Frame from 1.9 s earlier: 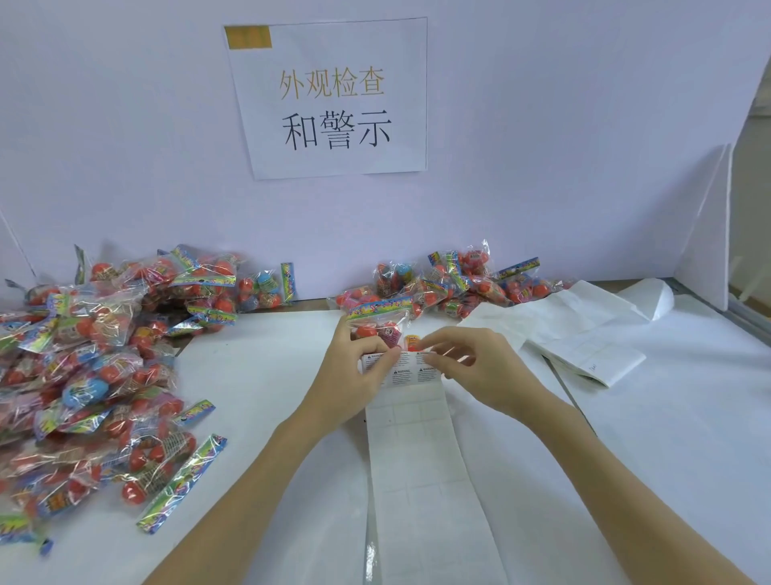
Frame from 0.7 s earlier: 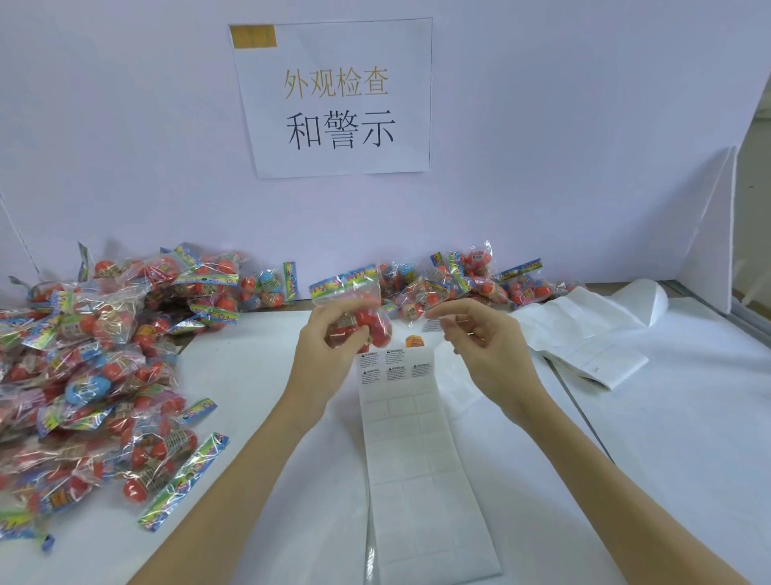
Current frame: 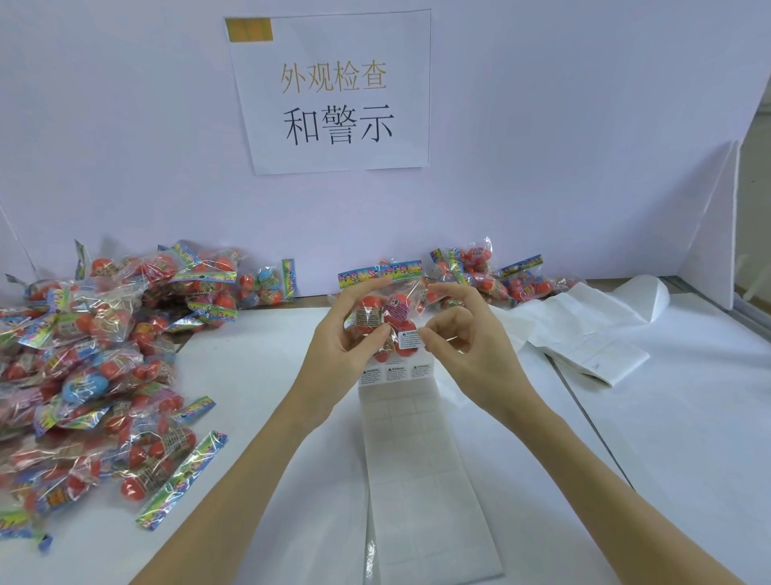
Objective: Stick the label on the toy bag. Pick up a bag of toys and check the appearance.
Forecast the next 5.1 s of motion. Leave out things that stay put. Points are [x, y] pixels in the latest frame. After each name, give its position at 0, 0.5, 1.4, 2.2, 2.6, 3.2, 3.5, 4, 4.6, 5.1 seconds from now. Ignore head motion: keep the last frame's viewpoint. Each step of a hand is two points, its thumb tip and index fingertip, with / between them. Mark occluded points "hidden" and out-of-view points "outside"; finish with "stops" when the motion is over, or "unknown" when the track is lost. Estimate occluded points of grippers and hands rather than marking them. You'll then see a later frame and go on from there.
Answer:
clear bag of red toy eggs: [385, 311] [382, 309] [408, 298] hidden hidden hidden hidden hidden hidden hidden
clear bag of red toy eggs: [360, 299] [360, 299] [360, 299] [360, 299] [360, 299] [348, 335] [335, 318] [394, 320] [407, 327] [418, 334]
small white warning label: [408, 340] [409, 337] [425, 323] hidden hidden hidden hidden hidden hidden hidden
left hand: [386, 326]/[388, 281] [403, 334]/[385, 279] [400, 316]/[364, 251] [351, 344]/[354, 320] [354, 347]/[358, 318] [364, 357]/[346, 333] [332, 311]/[340, 312] [368, 298]/[403, 319] [379, 304]/[378, 312] [392, 306]/[396, 317]
right hand: [422, 331]/[430, 290] [427, 320]/[428, 300] [431, 317]/[418, 328] [494, 278]/[463, 270] [481, 286]/[453, 282] [466, 299]/[441, 298] [451, 315]/[430, 312] [423, 308]/[409, 310] [437, 307]/[425, 302] [452, 298]/[433, 304]

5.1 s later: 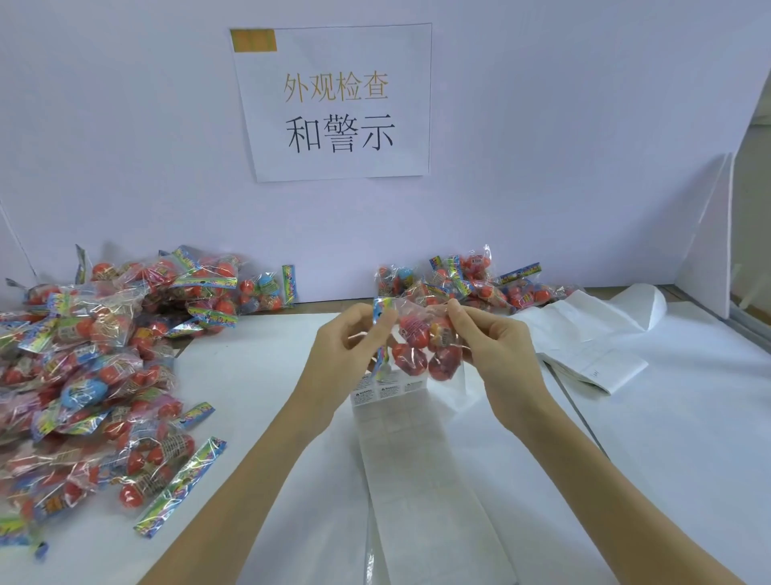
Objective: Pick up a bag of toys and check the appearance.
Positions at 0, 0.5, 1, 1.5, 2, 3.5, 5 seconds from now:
clear bag of red toy eggs: [418, 341] [404, 322] [409, 357] [401, 331] [423, 339] [410, 336] [411, 341]
left hand: [393, 312]/[397, 324] [372, 317]/[372, 310] [391, 320]/[393, 319] [369, 312]/[372, 317] [392, 334]/[392, 314] [382, 318]/[385, 307] [378, 314]/[386, 325]
right hand: [452, 305]/[433, 312] [434, 320]/[425, 309] [433, 314]/[418, 327] [425, 318]/[411, 322] [430, 318]/[426, 321] [432, 328]/[422, 321] [439, 316]/[427, 319]

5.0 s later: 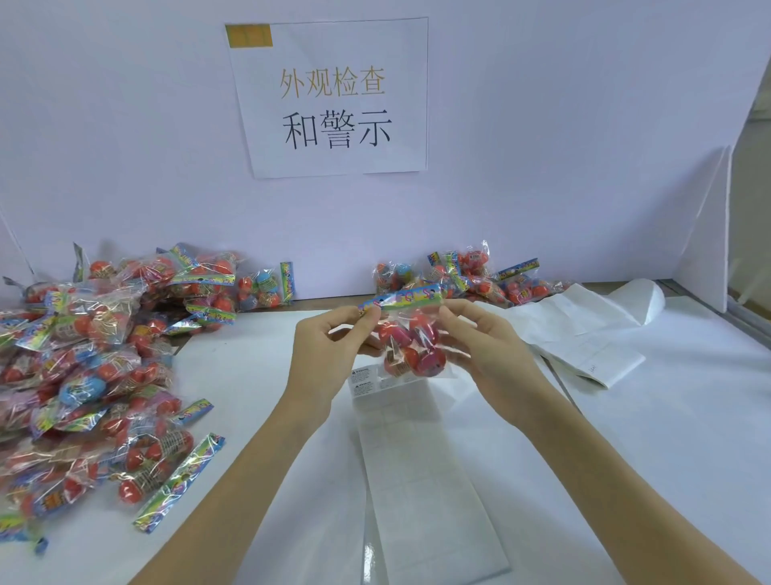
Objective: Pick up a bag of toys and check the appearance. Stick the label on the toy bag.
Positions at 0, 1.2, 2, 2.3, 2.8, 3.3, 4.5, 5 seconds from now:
clear bag of red toy eggs: [408, 337] [393, 310] [385, 294] [382, 294] [382, 294] [394, 302] [371, 328] [380, 325]
small white warning label: hidden [385, 374] [385, 374] [385, 374] [385, 374] [385, 374] [401, 355] [400, 354]
small white warning label: [360, 375] [360, 375] [360, 375] [360, 375] [360, 375] [360, 375] [374, 357] [366, 362]
left hand: [375, 309]/[384, 321] [354, 300]/[362, 304] [395, 318]/[363, 268] [390, 314]/[364, 280] [382, 316]/[363, 278] [396, 317]/[377, 278] [386, 354]/[386, 353] [381, 338]/[392, 359]
right hand: [436, 312]/[425, 315] [403, 353]/[406, 326] [428, 311]/[408, 299] [430, 319]/[418, 296] [430, 316]/[423, 305] [437, 306]/[417, 332] [428, 352]/[416, 346] [414, 356]/[398, 339]

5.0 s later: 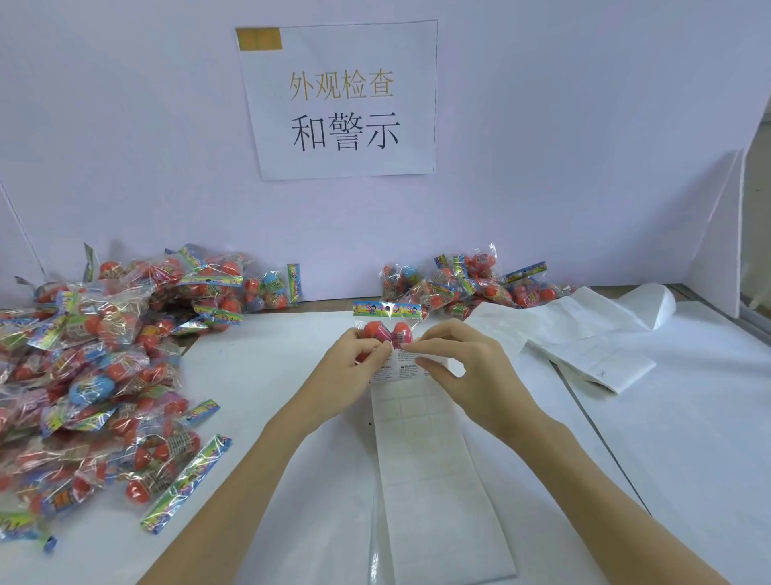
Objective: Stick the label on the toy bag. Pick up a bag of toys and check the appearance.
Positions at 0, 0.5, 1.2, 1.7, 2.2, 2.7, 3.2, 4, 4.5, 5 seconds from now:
clear bag of red toy eggs: [387, 328] [353, 298] [392, 306] [393, 308] [397, 303] [474, 265] hidden hidden hidden hidden
clear bag of red toy eggs: [428, 297] [428, 297] [428, 297] [428, 297] [428, 297] [428, 297] [428, 297] [429, 299] [408, 289] [417, 338]
small white warning label: [407, 357] [438, 316] [414, 338] [414, 335] [416, 330] [475, 270] hidden hidden hidden hidden
left hand: [388, 341]/[399, 362] [363, 320]/[378, 305] [411, 334]/[407, 300] [415, 331]/[407, 297] [403, 326]/[389, 272] [344, 295]/[344, 280] [329, 351]/[327, 344] [330, 348]/[328, 340] [356, 295]/[373, 307] [390, 314]/[390, 308]
right hand: [421, 359]/[405, 342] [451, 315]/[436, 304] [423, 336]/[426, 307] [420, 326]/[415, 321] [436, 315]/[416, 329] [508, 268]/[476, 275] [500, 291]/[474, 286] [463, 300]/[445, 285] [461, 313]/[446, 286] [435, 300]/[425, 345]

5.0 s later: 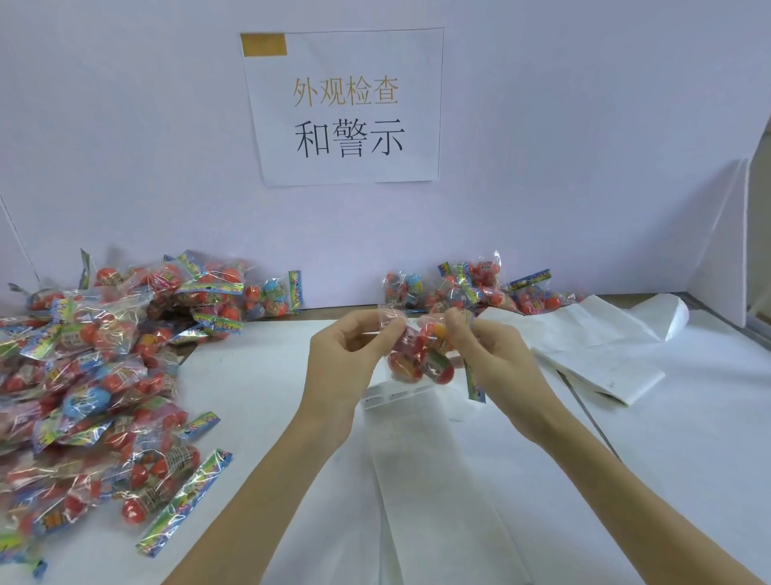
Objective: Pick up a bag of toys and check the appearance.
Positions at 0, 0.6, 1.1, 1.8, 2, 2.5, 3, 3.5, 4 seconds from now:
clear bag of red toy eggs: [428, 350] [429, 347] [432, 326] [430, 354] [419, 332] [419, 354] [417, 340] [413, 363] [453, 320]
left hand: [398, 323]/[397, 318] [395, 320]/[391, 328] [419, 343]/[408, 320] [396, 330]/[400, 339] [384, 328]/[391, 327] [390, 317]/[392, 330] [370, 321]/[382, 320] [385, 318]/[396, 317] [421, 346]/[410, 327]
right hand: [447, 310]/[435, 356] [458, 303]/[424, 309] [467, 314]/[454, 325] [458, 309]/[428, 327] [435, 332]/[426, 330] [458, 310]/[423, 334] [444, 320]/[434, 321] [448, 323]/[419, 336] [473, 326]/[464, 301]

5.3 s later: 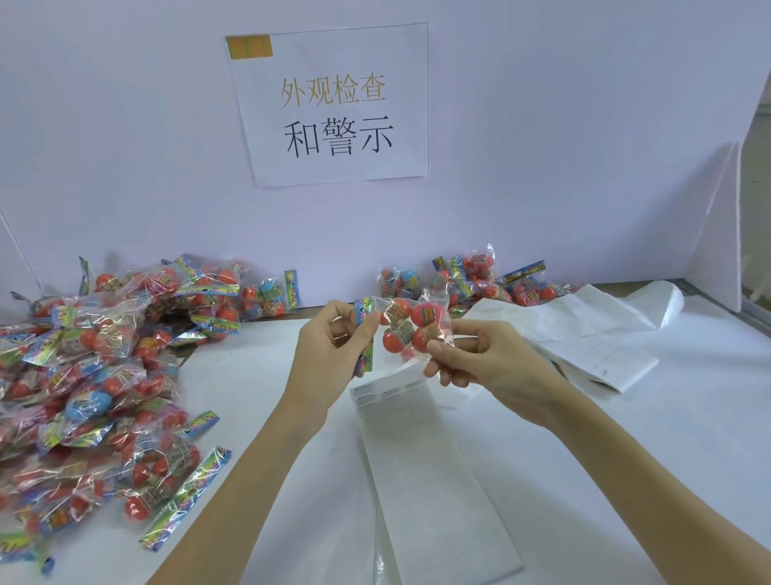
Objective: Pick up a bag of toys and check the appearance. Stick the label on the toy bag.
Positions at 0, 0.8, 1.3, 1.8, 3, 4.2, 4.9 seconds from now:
clear bag of red toy eggs: [405, 328] [409, 321] [341, 325] [376, 348] [349, 323] [384, 325] [389, 328]
long white label sheet: [428, 475] [428, 475] [435, 479] [444, 470] stops
small white warning label: [368, 388] [368, 388] [368, 388] [412, 363] [433, 330] [427, 321] [407, 346]
left hand: [374, 313]/[363, 331] [389, 319]/[369, 307] [328, 331]/[359, 332] [404, 365]/[400, 355] [362, 336]/[373, 321] [405, 342]/[396, 306] [406, 336]/[401, 312]
right hand: [430, 343]/[420, 344] [433, 324]/[415, 336] [401, 381]/[386, 368] [438, 363]/[414, 349] [448, 332]/[437, 327] [438, 319]/[452, 285] [417, 342]/[433, 306]

